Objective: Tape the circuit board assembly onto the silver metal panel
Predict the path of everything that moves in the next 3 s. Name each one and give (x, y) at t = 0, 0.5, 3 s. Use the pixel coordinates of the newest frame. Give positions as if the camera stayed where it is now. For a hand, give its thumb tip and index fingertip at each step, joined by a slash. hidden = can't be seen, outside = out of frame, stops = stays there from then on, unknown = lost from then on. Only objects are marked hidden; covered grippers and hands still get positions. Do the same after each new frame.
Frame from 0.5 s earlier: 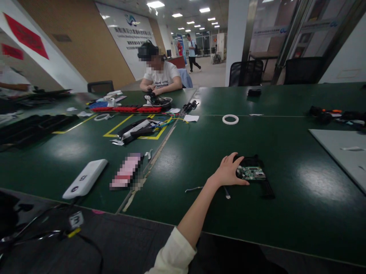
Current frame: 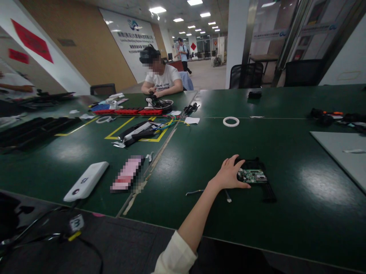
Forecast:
white tape strip: (352, 167) (336, 163) (222, 185)
white tape strip: (354, 151) (354, 151) (322, 144)

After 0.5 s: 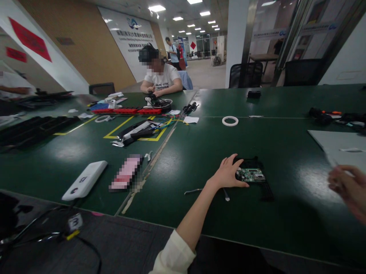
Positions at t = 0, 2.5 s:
white tape strip: (333, 162) (221, 184)
white tape strip: (351, 150) (320, 143)
right hand: (333, 171)/(336, 173) (307, 140)/(309, 137)

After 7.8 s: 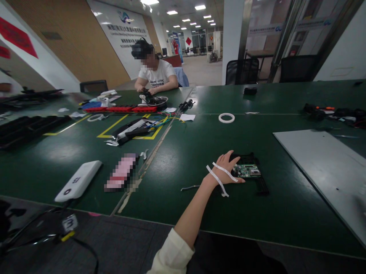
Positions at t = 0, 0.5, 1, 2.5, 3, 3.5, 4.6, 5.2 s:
green circuit board in black bracket with wires: (247, 170) (246, 171) (244, 168) hidden (223, 184) (223, 185) (227, 182) (227, 182)
silver metal panel: (331, 171) (322, 183) (315, 192) (244, 193) stops
white tape strip: hidden hidden (245, 173) (245, 173) (245, 173) (245, 173) (240, 167) (240, 165)
left hand: (244, 183)/(240, 157) (244, 183)/(240, 157) (238, 181)/(238, 147) unknown

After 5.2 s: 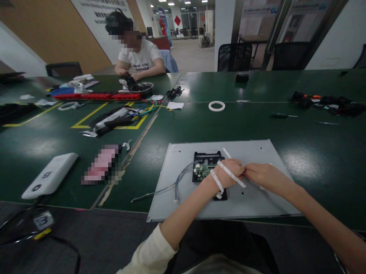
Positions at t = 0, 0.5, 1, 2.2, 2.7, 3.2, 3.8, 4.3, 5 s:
green circuit board in black bracket with wires: (207, 170) (207, 170) (207, 170) (207, 170) (207, 170) (207, 170) (212, 171) (222, 178) (227, 174)
white tape strip: (227, 155) (227, 154) (227, 154) (232, 149) (230, 151) (234, 145) (230, 152) stops
left hand: (244, 177)/(239, 176) (242, 173)/(238, 174) (242, 174)/(239, 175) (230, 148)/(230, 151) (232, 141)/(232, 145) (232, 152)/(232, 154) (209, 187)/(215, 166) (216, 192)/(223, 177) (222, 188)/(228, 173)
right hand: (252, 175)/(247, 177) (251, 170)/(246, 170) (252, 174)/(248, 175) (236, 154)/(233, 145) (232, 152)/(233, 152) (236, 146)/(237, 146) (241, 144)/(241, 143) (241, 142)/(241, 143) (243, 152)/(240, 152)

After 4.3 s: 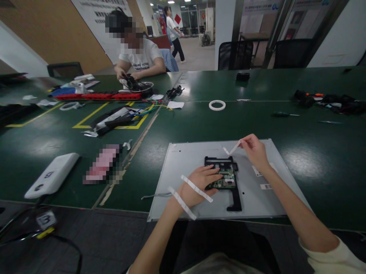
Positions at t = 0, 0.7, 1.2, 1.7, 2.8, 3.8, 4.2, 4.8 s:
green circuit board in black bracket with wires: (223, 179) (228, 174) (226, 172) (225, 172) (225, 174) (225, 170) stops
white tape strip: (197, 189) (197, 189) (197, 189) (197, 189) (197, 189) (197, 189) (201, 191) (229, 186)
white tape strip: (232, 151) (232, 152) (233, 156) stops
left hand: (217, 192)/(224, 177) (223, 188)/(229, 174) (221, 185)/(227, 172) (220, 185)/(226, 172) (220, 186)/(226, 173) (220, 184)/(226, 170) (222, 175)/(226, 167) (204, 171)/(208, 164)
right hand: (242, 141)/(242, 142) (244, 152)/(241, 152) (250, 164)/(244, 164) (248, 171)/(245, 172) (251, 191)/(242, 176) (252, 184)/(246, 173) (221, 195)/(220, 192) (252, 193)/(252, 188)

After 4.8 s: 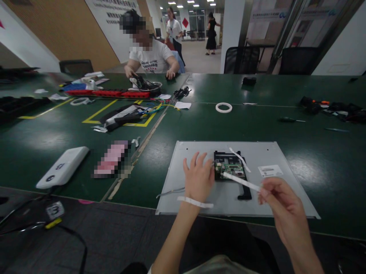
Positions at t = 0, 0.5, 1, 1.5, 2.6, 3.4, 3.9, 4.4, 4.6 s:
white tape strip: (195, 202) (195, 202) (195, 202) (195, 202) (217, 211) (201, 171) (200, 171) (200, 168) (201, 168)
white tape strip: (242, 182) (251, 191) (247, 186) (244, 186) stops
left hand: (212, 169)/(215, 163) (240, 189)/(241, 194) (237, 186)/(235, 191) (234, 186)/(230, 188) (212, 175)/(209, 167) (189, 177)/(191, 160) (190, 180)/(196, 163) (192, 181)/(202, 165) (193, 179)/(202, 167)
right hand: (262, 191)/(261, 187) (264, 187)/(261, 180) (255, 183)/(255, 179) (255, 183)/(259, 176) (235, 218)/(229, 219) (202, 186)/(198, 176) (203, 188)/(196, 184) stops

